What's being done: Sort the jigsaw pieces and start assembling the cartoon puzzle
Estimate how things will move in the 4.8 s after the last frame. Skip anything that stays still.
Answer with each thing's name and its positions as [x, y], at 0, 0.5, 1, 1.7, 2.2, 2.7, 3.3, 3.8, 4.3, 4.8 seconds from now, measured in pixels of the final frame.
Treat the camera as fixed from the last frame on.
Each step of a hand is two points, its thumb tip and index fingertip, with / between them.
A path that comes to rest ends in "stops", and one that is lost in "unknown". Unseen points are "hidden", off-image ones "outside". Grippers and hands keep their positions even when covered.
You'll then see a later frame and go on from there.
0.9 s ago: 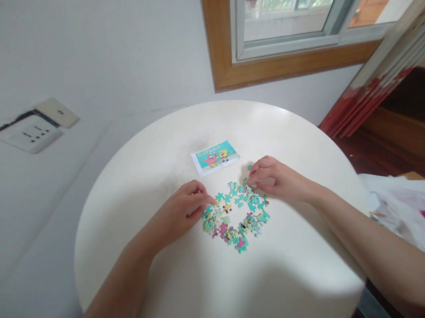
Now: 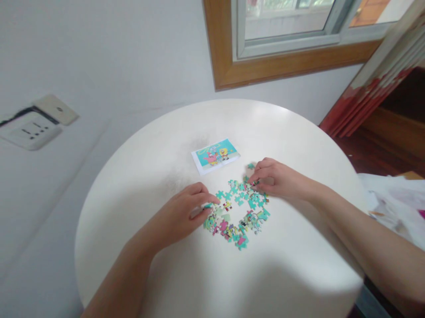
black and white patterned jigsaw piece: hidden hidden [232, 225] [234, 209] [234, 202] [257, 160] [254, 163] stops
left hand: [207, 208]/[219, 205] [208, 209]/[219, 207] [209, 210]/[220, 212] [231, 208]/[231, 217] [229, 208]/[227, 218] [221, 196]/[230, 195] [218, 193]/[226, 192] [219, 202]/[230, 199] [208, 206]/[220, 213] [211, 231]/[222, 238]
right hand: [254, 188]/[248, 186] [249, 227]/[245, 228] [237, 227]/[236, 229] [245, 205]/[232, 210] [239, 197]/[233, 199] [256, 161]/[255, 164] [261, 156]/[262, 160] [268, 211]/[261, 220] [276, 220]/[268, 220] [258, 238]/[249, 234]

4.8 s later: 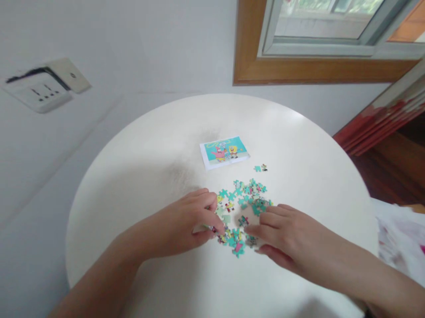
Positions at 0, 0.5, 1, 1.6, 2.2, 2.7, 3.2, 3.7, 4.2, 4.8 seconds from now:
left hand: [209, 231]/[220, 240] [201, 231]/[210, 239] [195, 223]/[206, 228] [201, 225]/[211, 236] [204, 209]/[209, 215] [201, 199]/[204, 203] [198, 202]/[203, 207] [197, 227]/[210, 230] [201, 224]/[209, 233] [185, 200]/[200, 201]
right hand: [257, 247]/[248, 240] [251, 260]/[239, 238] [235, 279]/[223, 239] [235, 262]/[228, 234] [276, 192]/[259, 188] [275, 191]/[263, 187] [264, 197]/[257, 195] [260, 202]/[250, 201] [250, 247]/[242, 239] [263, 216]/[247, 218]

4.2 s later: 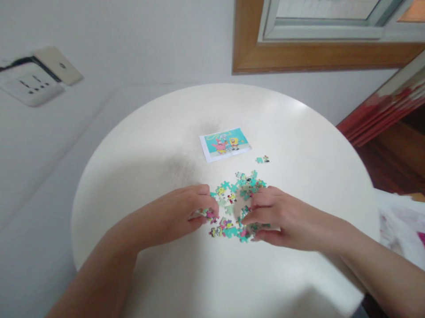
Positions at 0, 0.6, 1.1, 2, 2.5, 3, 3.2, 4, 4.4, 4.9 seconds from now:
pale green jigsaw piece: hidden [203, 208] [203, 205] [190, 221] [190, 222] [189, 222] [189, 222] hidden hidden hidden
left hand: [203, 215]/[211, 224] [187, 192]/[202, 193] [200, 205]/[204, 202] [188, 216]/[180, 221] [218, 195]/[222, 187] [211, 187]/[217, 185] [213, 187]/[220, 183] [233, 202]/[251, 190] [240, 223]/[257, 207] [238, 209]/[256, 196]
right hand: [253, 236]/[244, 229] [265, 206]/[250, 208] [263, 211]/[244, 214] [261, 208]/[244, 209] [252, 201]/[240, 189] [267, 193]/[247, 192] [267, 192]/[246, 186] [279, 185]/[258, 181] [288, 192]/[271, 181] [262, 185]/[257, 180]

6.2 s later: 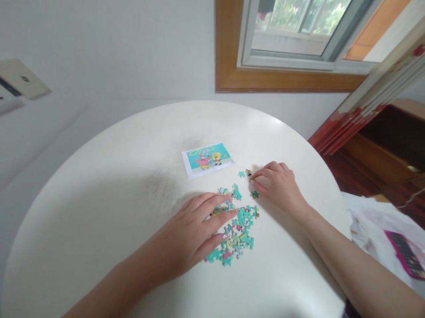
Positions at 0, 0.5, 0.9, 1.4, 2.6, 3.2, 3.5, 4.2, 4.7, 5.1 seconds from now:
yellow patterned jigsaw piece: [252, 180] [254, 176] [256, 174] stops
turquoise and pale green jigsaw piece: [235, 187] [235, 187] [242, 184] [251, 176] stops
left hand: [221, 232]/[237, 216] [219, 231]/[235, 215] [219, 230]/[234, 215] [216, 225]/[231, 210] [201, 206]/[211, 196] [209, 221]/[228, 208] [211, 233]/[229, 215] [205, 226]/[219, 229] [208, 226]/[222, 226] [220, 235]/[235, 218]
right hand: [256, 181]/[253, 180] [257, 180]/[248, 175] [258, 189]/[243, 186] [264, 181]/[251, 177] [252, 206]/[242, 206] [249, 203]/[234, 198] [255, 204]/[239, 202] [248, 221]/[239, 221] [247, 204]/[240, 204] [242, 204]/[235, 202]

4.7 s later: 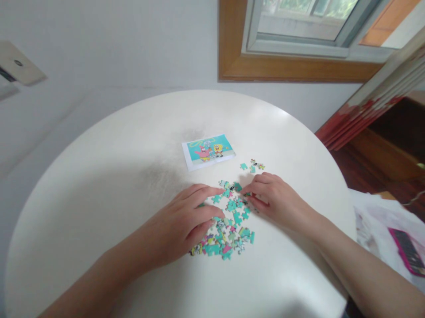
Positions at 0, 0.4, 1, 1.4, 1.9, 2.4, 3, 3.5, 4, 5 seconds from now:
left hand: [208, 218]/[222, 219] [219, 228]/[235, 211] [210, 215]/[218, 217] [213, 220]/[225, 218] [214, 227]/[228, 229] [213, 225]/[228, 224] [217, 242]/[229, 222] [215, 237]/[228, 221] [215, 231]/[228, 222] [209, 238]/[218, 237]
right hand: [248, 197]/[241, 197] [243, 198]/[236, 195] [257, 190]/[247, 194] [259, 197]/[249, 202] [262, 192]/[255, 201] [266, 204]/[258, 205] [255, 232]/[248, 232] [250, 225]/[245, 231] [245, 252]/[241, 250] [252, 235]/[246, 238]

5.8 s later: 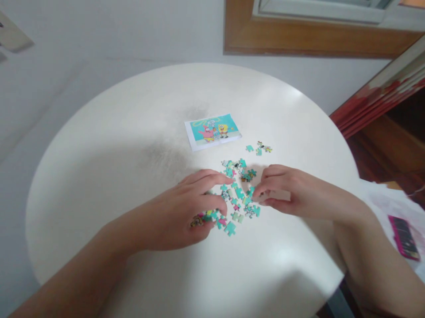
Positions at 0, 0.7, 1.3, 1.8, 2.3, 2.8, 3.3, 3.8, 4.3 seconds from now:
yellow and white jigsaw piece: hidden hidden [219, 206] [219, 206] [222, 207] [222, 203] [228, 183] [235, 187] [269, 139]
left hand: [207, 216]/[222, 218] [188, 197]/[202, 197] [190, 201]/[201, 203] [202, 206]/[208, 209] [218, 204]/[217, 207] [215, 202]/[214, 210] [215, 185]/[221, 187] [224, 191]/[228, 195] [214, 179]/[222, 176]
right hand: [265, 201]/[258, 208] [259, 198]/[252, 207] [255, 203]/[246, 207] [235, 209]/[226, 207] [223, 211]/[221, 206] [230, 204]/[225, 208] [236, 185]/[230, 191] [237, 183]/[236, 190] [277, 137]/[274, 141]

